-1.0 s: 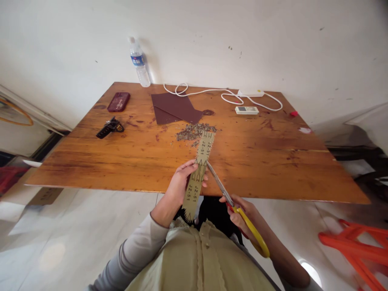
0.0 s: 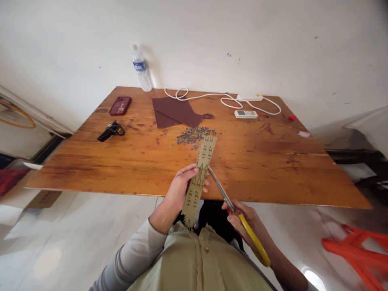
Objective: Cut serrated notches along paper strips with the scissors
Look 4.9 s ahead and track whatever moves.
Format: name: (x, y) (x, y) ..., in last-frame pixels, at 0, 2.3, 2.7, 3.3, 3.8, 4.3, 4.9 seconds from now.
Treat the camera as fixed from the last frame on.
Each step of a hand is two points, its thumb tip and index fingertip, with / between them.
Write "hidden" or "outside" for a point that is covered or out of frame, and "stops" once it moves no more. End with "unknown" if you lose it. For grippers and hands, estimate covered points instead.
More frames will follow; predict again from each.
scissors with yellow and red handles: (235, 213) (226, 211) (230, 210) (233, 211) (233, 210) (228, 211) (225, 211)
left hand: (203, 170)/(204, 173) (202, 171)/(196, 171) (202, 170)/(199, 170) stops
right hand: (224, 214)/(223, 212) (216, 209)/(214, 212) (223, 211)/(217, 210) (222, 214)/(221, 209) (223, 211)/(223, 212) (222, 211)/(215, 209) (215, 210)/(212, 210)

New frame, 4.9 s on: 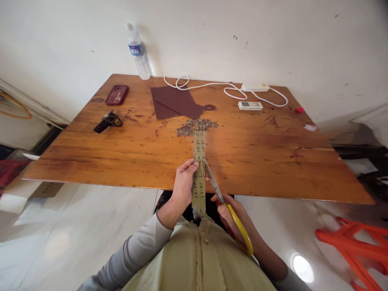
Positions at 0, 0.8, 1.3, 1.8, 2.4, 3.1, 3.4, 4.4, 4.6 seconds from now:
scissors with yellow and red handles: (225, 205) (230, 203) (233, 202) (234, 204) (228, 206) (227, 205) (226, 204) (233, 206) (234, 206)

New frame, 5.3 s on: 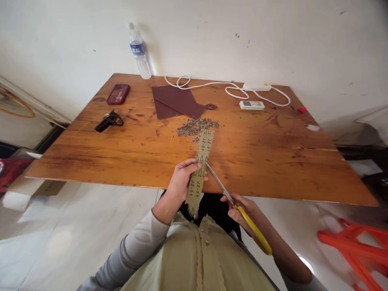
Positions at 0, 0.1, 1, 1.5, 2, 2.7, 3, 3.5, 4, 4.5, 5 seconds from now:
scissors with yellow and red handles: (235, 207) (235, 207) (234, 206) (234, 207) (232, 207) (229, 207) (227, 208) (227, 207) (231, 207) stops

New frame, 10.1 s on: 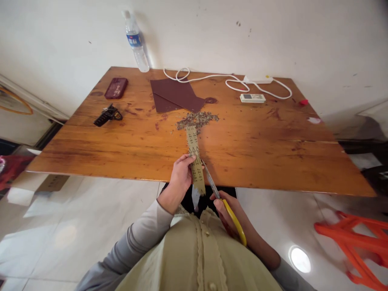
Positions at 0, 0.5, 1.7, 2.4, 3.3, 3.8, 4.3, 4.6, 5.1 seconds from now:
serrated sandpaper strip: (196, 162) (197, 160) (198, 163) (200, 171) (197, 177) (201, 177) stops
scissors with yellow and red handles: (221, 201) (220, 198) (214, 193) (217, 204) (218, 213) (225, 216) (228, 215) (229, 215) (232, 214)
left hand: (199, 157)/(193, 158) (200, 155)/(194, 157) (202, 161)/(198, 163) (203, 167)/(200, 166) (199, 172)/(200, 174) (205, 177)/(201, 178) stops
right hand: (213, 198)/(211, 204) (215, 196)/(210, 199) (210, 188)/(204, 195) (215, 204)/(205, 203) (210, 213)/(206, 209) (216, 219)/(211, 210) (217, 219)/(214, 208) (221, 221)/(216, 207) (222, 219)/(218, 207)

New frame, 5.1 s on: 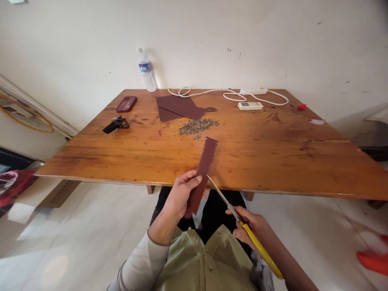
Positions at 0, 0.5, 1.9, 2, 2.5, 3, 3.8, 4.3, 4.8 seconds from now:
scissors with yellow and red handles: (241, 223) (241, 223) (230, 221) (230, 222) (233, 221) (232, 218) (236, 215) (235, 211) (231, 212)
left hand: (206, 177)/(203, 178) (207, 177)/(204, 179) (209, 174)/(205, 178) (209, 174)/(205, 178) (210, 174)/(206, 178) (205, 170)/(199, 172) (207, 170)/(203, 173) (207, 168)/(203, 169) (209, 166)/(201, 169)
right hand: (230, 229)/(224, 215) (230, 225)/(229, 223) (226, 220)/(216, 221) (226, 220)/(217, 221) (222, 220)/(220, 222) (223, 219)/(220, 216) (225, 218)/(222, 214) (224, 214)/(224, 214) (225, 211)/(217, 206)

